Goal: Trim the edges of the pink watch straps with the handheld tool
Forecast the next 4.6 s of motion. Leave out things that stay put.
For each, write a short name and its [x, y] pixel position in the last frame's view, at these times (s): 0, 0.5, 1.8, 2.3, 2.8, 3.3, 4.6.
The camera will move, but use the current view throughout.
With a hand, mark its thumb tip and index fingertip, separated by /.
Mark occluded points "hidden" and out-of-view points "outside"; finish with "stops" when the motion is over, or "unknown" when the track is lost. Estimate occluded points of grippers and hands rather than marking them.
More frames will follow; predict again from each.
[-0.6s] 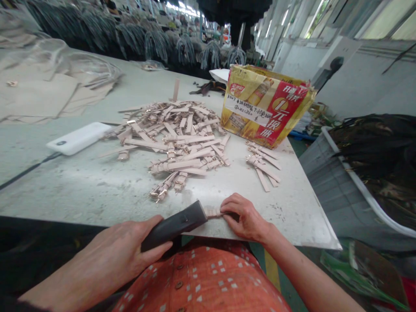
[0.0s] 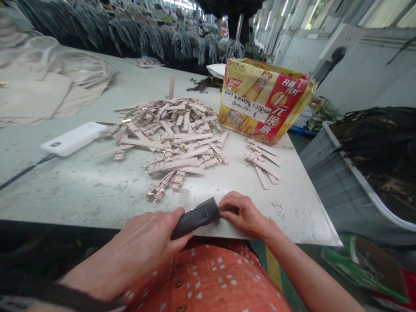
black handheld trimmer: [195, 218] [180, 217] [160, 220] [166, 225] [167, 230] [174, 225] [177, 217]
pink buckled strap: [222, 212] [222, 208] [256, 151] hidden hidden hidden hidden
pink buckled strap: hidden hidden [175, 164] [167, 164] [210, 202] [211, 207] [210, 208]
left hand: [186, 231]/[178, 234] [174, 231]/[169, 233] [153, 235]/[151, 236] [156, 243]/[157, 241] [159, 247]/[160, 242] [166, 242]/[163, 241] [169, 230]/[167, 232]
right hand: [222, 214]/[220, 214] [221, 215]/[217, 210] [246, 152]/[245, 149] [176, 167]/[174, 167] [220, 201]/[214, 202] [214, 211]/[208, 208] [212, 207]/[212, 211]

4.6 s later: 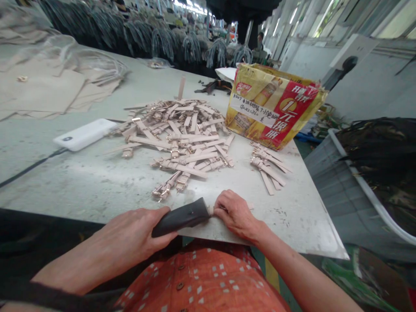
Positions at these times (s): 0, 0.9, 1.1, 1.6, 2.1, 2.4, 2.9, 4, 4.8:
black handheld trimmer: [181, 218] [185, 214] [184, 214] [199, 219] [201, 212] [202, 211] [206, 204] [205, 196] [195, 195]
pink buckled strap: [214, 211] [218, 210] [219, 209] [229, 210] [231, 210] [232, 211] [233, 210] [228, 209] [223, 211]
left hand: [174, 230]/[170, 232] [177, 227]/[172, 230] [178, 226]/[173, 228] [188, 231]/[181, 232] [189, 223]/[183, 222] [190, 221]/[184, 219] [198, 214]/[191, 211] [197, 207]/[190, 204] [189, 206]/[182, 205]
right hand: [216, 210]/[216, 214] [222, 213]/[216, 217] [225, 212]/[214, 213] [226, 217]/[216, 206] [227, 218]/[215, 194] [227, 218]/[215, 193] [228, 216]/[217, 189] [229, 216]/[219, 185] [229, 216]/[219, 191]

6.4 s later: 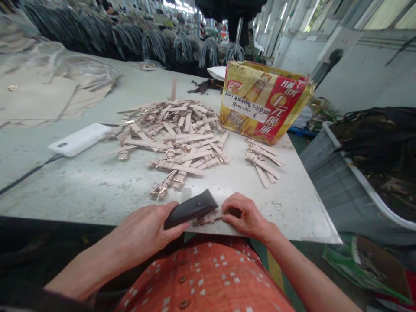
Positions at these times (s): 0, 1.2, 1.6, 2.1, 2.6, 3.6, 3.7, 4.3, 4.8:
black handheld trimmer: [190, 209] [180, 218] [171, 220] [171, 223] [172, 219] [175, 216] [177, 215] [186, 205] [177, 216]
pink buckled strap: [218, 218] [241, 174] hidden hidden hidden hidden hidden hidden hidden
pink buckled strap: hidden hidden hidden [222, 188] [214, 201] [213, 207] [213, 206] [210, 208] [213, 211]
left hand: [183, 225]/[177, 227] [172, 234]/[170, 233] [162, 237]/[162, 237] [162, 238]/[161, 239] [166, 235]/[161, 238] [171, 228]/[164, 235] [172, 228]/[166, 234] [179, 217]/[173, 219] [172, 228]/[165, 232]
right hand: [223, 216]/[223, 217] [240, 179]/[237, 174] [243, 157]/[235, 157] [223, 193]/[219, 192] [215, 205]/[212, 203] [214, 212]/[206, 207] [215, 212]/[206, 207] [209, 210]/[210, 213] [210, 204]/[209, 210]

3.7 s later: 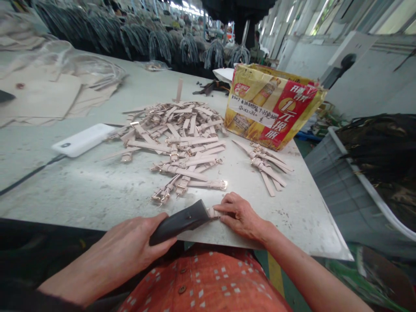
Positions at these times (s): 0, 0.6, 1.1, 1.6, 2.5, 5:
black handheld trimmer: [179, 222] [189, 210] [180, 222] [192, 230] [197, 224] [166, 224]
pink buckled strap: [216, 212] [214, 215] [218, 218] [226, 215] [227, 213] [218, 219]
left hand: [175, 236]/[168, 241] [182, 224]/[175, 225] [174, 236]/[167, 239] [181, 245]/[174, 245] [185, 239]/[179, 238] [161, 243]/[153, 245]
right hand: [218, 219]/[209, 213] [212, 216]/[213, 220] [214, 210]/[213, 217] [226, 216]/[209, 201] [227, 216]/[212, 193] [213, 226]/[204, 222]

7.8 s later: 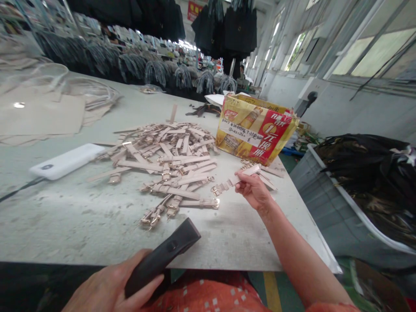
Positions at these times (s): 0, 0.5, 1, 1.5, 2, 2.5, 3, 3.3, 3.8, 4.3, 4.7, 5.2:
black handheld trimmer: hidden [161, 256] [140, 257] [172, 245] [181, 240] [186, 238] [187, 231] [188, 230] [192, 232] [182, 234] [190, 231] [194, 230]
pink buckled strap: [235, 179] [225, 212] [227, 221] [221, 223] [216, 227] [218, 225] [222, 223] [221, 224] [222, 224] [220, 224] [224, 222] [225, 223]
right hand: [233, 172]/[236, 175] [225, 203]/[230, 204] [224, 220]/[229, 226] [222, 225]/[218, 224] [218, 234]/[218, 236] [207, 220]/[218, 232] [220, 229]/[213, 219] [219, 230]/[212, 225] [219, 230]/[213, 227] [219, 231]/[213, 223] [219, 229]/[212, 215] [218, 226]/[215, 226]

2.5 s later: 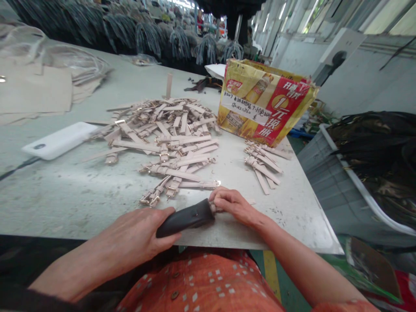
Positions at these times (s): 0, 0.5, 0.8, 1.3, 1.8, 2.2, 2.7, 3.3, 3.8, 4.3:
black handheld trimmer: [186, 218] [187, 211] [188, 210] [192, 212] [182, 214] [190, 211] [194, 210] [172, 223] [186, 221] [185, 218]
pink buckled strap: [218, 206] [223, 204] [222, 204] [223, 205] [221, 205] [225, 203] [225, 204] [219, 214] [224, 213] [227, 212]
left hand: [178, 231]/[173, 229] [177, 224]/[175, 219] [179, 224]/[176, 224] [181, 227]/[178, 225] [174, 227]/[170, 224] [182, 225]/[178, 224] [183, 224]/[180, 223] [165, 238]/[163, 238] [175, 236]/[172, 236] [180, 232]/[175, 229]
right hand: [207, 202]/[218, 213] [220, 209]/[214, 200] [220, 211]/[213, 205] [220, 210]/[213, 207] [220, 211]/[214, 204] [220, 209]/[213, 196] [219, 207]/[215, 206] [219, 217]/[214, 222] [221, 220]/[215, 203] [221, 220]/[214, 192]

